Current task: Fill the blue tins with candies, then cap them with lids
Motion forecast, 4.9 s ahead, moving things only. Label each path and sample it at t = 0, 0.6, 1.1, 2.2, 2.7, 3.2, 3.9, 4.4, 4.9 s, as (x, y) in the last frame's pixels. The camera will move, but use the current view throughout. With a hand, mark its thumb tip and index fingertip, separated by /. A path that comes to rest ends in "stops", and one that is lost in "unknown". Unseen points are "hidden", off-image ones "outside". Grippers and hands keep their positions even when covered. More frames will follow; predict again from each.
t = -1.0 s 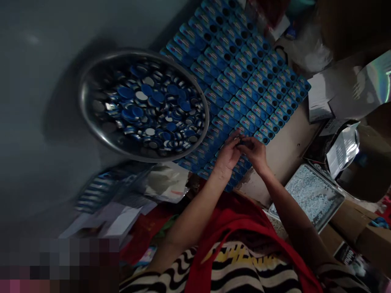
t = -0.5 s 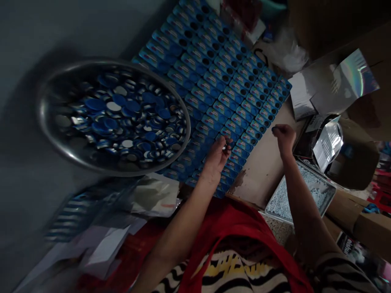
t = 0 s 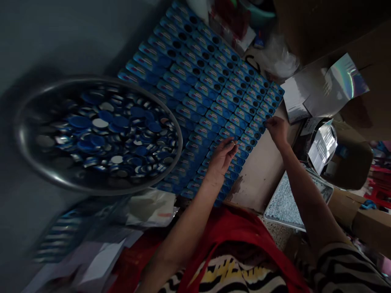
handful of blue and silver lids: (232, 148) (237, 140) (246, 138) (240, 140) (237, 150) (234, 152) hidden hidden hidden
small round blue lid: hidden hidden hidden hidden (242, 148) (258, 135) hidden hidden hidden
small round blue lid: hidden hidden hidden hidden hidden hidden (237, 151) (255, 142) (256, 140)
left hand: (235, 142)/(232, 139) (243, 133)/(239, 130) (250, 129)/(248, 131) (239, 135)/(241, 131) (241, 146)/(238, 141) (247, 150)/(238, 145) (242, 155)/(240, 138) (149, 137)/(125, 124) (149, 128)/(146, 125)
right hand: (267, 126)/(264, 123) (266, 123)/(266, 122) (263, 120)/(267, 120) (260, 126)/(263, 126) (239, 152)/(239, 149) (259, 137)/(257, 135) (241, 148)/(242, 147) (256, 141)/(255, 139) (254, 141)/(256, 138)

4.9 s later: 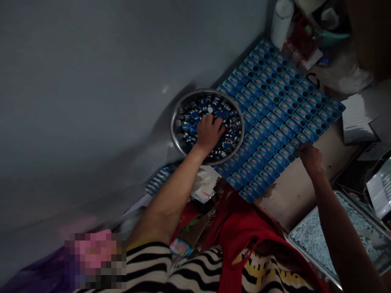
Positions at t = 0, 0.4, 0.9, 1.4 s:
handful of blue and silver lids: (212, 125) (208, 122) (218, 145) hidden
small round blue lid: hidden hidden (225, 132) (290, 158)
left hand: (223, 126)/(221, 123) (215, 117)/(208, 120) (233, 131)/(224, 137) unknown
right hand: (297, 153)/(300, 150) (284, 145)/(287, 149) (231, 134)/(218, 131) (294, 160)/(292, 157)

